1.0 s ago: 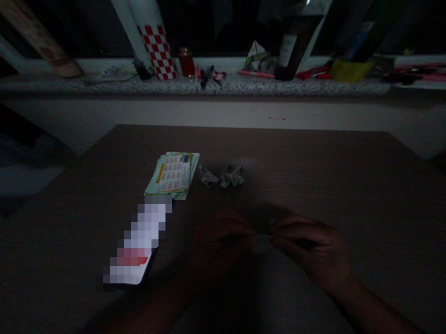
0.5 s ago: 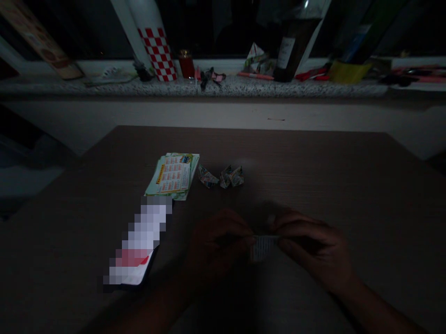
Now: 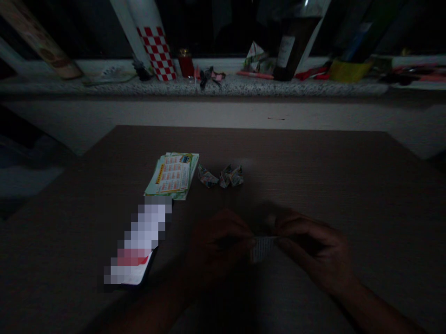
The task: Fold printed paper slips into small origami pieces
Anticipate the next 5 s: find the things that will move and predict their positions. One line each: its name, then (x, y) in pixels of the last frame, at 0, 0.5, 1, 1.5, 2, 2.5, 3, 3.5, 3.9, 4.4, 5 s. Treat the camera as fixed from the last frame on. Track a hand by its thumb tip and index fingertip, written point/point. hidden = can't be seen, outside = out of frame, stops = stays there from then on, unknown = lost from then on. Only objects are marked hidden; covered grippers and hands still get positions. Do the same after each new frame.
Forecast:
green printed paper slip: (263, 247) (265, 247) (262, 232) (264, 240) (265, 238) (263, 249) (252, 220) (261, 233) (264, 238) (268, 233) (256, 217)
left hand: (253, 244)/(256, 243) (256, 247)/(258, 247) (262, 259)/(269, 261) (245, 242)/(250, 244) (261, 254)/(268, 255) (260, 246)/(269, 245) (234, 217)/(242, 217) (250, 233)/(256, 233) (259, 244)/(265, 244) (251, 243)/(257, 244) (260, 246)/(267, 240)
right hand: (280, 240)/(277, 242) (284, 241)/(281, 245) (273, 259)/(268, 265) (284, 251)/(278, 259) (274, 253)/(267, 257) (272, 246)/(270, 250) (273, 236)/(272, 240) (272, 238)/(271, 232) (271, 239)/(273, 240) (290, 215)/(295, 224) (263, 246)/(257, 229)

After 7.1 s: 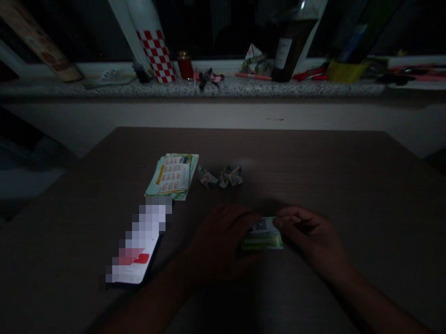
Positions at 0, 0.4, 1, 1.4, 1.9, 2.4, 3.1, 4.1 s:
green printed paper slip: (263, 234) (260, 234) (256, 230) (254, 231) (251, 232) (256, 224) stops
left hand: (257, 254)/(261, 219) (262, 261)/(259, 222) (257, 241)/(259, 229) (255, 239)/(257, 229) (251, 243)/(252, 218) (252, 244)/(261, 230) (253, 249)/(260, 250) (246, 234)/(249, 234)
right hand: (275, 219)/(275, 223) (280, 222)/(273, 215) (274, 235)/(267, 231) (270, 235)/(264, 232) (264, 229)/(264, 235) (268, 221)/(270, 226) (271, 225)/(262, 201) (267, 233)/(258, 224)

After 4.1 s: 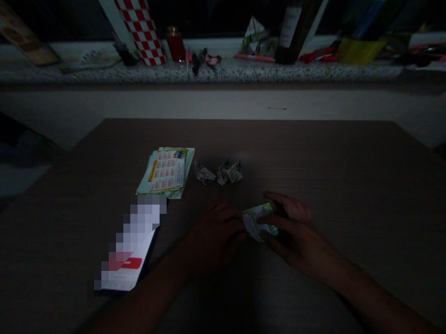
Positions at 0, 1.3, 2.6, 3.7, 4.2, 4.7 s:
left hand: (246, 236)/(249, 236) (246, 220)/(244, 222) (247, 220)/(244, 221) (251, 227)/(245, 220) (242, 227)/(241, 218) (228, 221)/(235, 219)
right hand: (268, 234)/(259, 224) (265, 235)/(258, 223) (263, 235)/(252, 220) (263, 233)/(251, 221) (262, 236)/(251, 221) (264, 244)/(251, 223)

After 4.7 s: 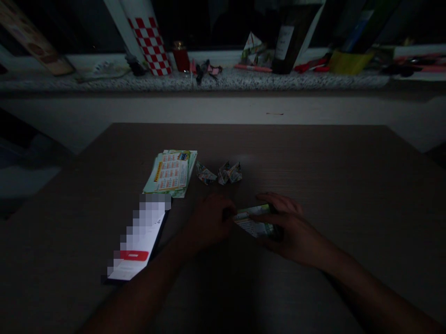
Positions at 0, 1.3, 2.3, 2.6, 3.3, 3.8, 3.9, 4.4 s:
left hand: (228, 218)/(235, 216) (251, 226)/(251, 230) (244, 221)/(245, 225) (231, 214)/(231, 214) (249, 226)/(253, 226) (250, 228)/(252, 230) (251, 230)/(254, 229) (244, 211)/(241, 211)
right hand: (263, 240)/(250, 219) (259, 231)/(256, 233) (265, 235)/(262, 235) (274, 228)/(271, 231) (266, 225)/(264, 227) (267, 222)/(268, 222) (264, 223)/(265, 222) (263, 218)/(270, 231)

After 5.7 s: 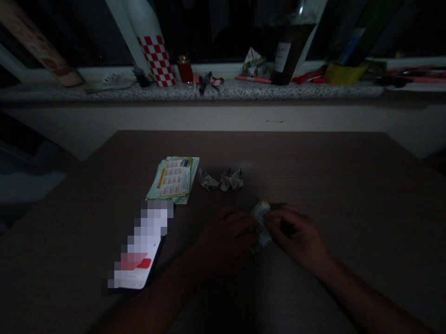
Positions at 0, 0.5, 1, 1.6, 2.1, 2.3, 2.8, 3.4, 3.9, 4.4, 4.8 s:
green printed paper slip: (261, 224) (258, 224) (269, 248) (262, 244) (264, 241) (265, 241) (258, 232) (263, 229) stops
left hand: (249, 247)/(260, 241) (254, 250)/(260, 243) (249, 248)/(262, 230) (253, 257)/(261, 233) (254, 254)/(260, 227) (253, 257)/(257, 226) (259, 263)/(264, 236) (252, 233)/(248, 205) stops
right hand: (268, 221)/(265, 222) (266, 230)/(257, 226) (275, 228)/(269, 234) (276, 229)/(266, 229) (271, 237)/(267, 228) (271, 239)/(268, 229) (275, 242)/(273, 238) (269, 231)/(272, 231) stops

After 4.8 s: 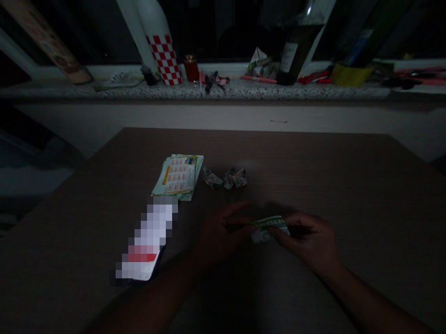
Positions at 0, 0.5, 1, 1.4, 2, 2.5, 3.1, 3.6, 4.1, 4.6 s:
green printed paper slip: (268, 228) (269, 229) (270, 233) (266, 222) (263, 222) (260, 225) (259, 229) (251, 227) (248, 227) hidden
left hand: (257, 229)/(251, 203) (257, 231)/(251, 203) (262, 243)/(259, 215) (260, 234)/(258, 221) (260, 232)/(256, 218) (255, 229)/(253, 234) (258, 234)/(254, 238) (249, 233)/(246, 234) (241, 220)/(244, 212) (256, 228)/(254, 229)
right hand: (271, 227)/(277, 230) (272, 227)/(279, 233) (272, 227)/(279, 230) (262, 234)/(259, 232) (263, 227)/(271, 243) (266, 221)/(271, 237) (272, 214)/(276, 235) (271, 225)/(265, 212) (268, 232)/(259, 227) (265, 232)/(260, 230)

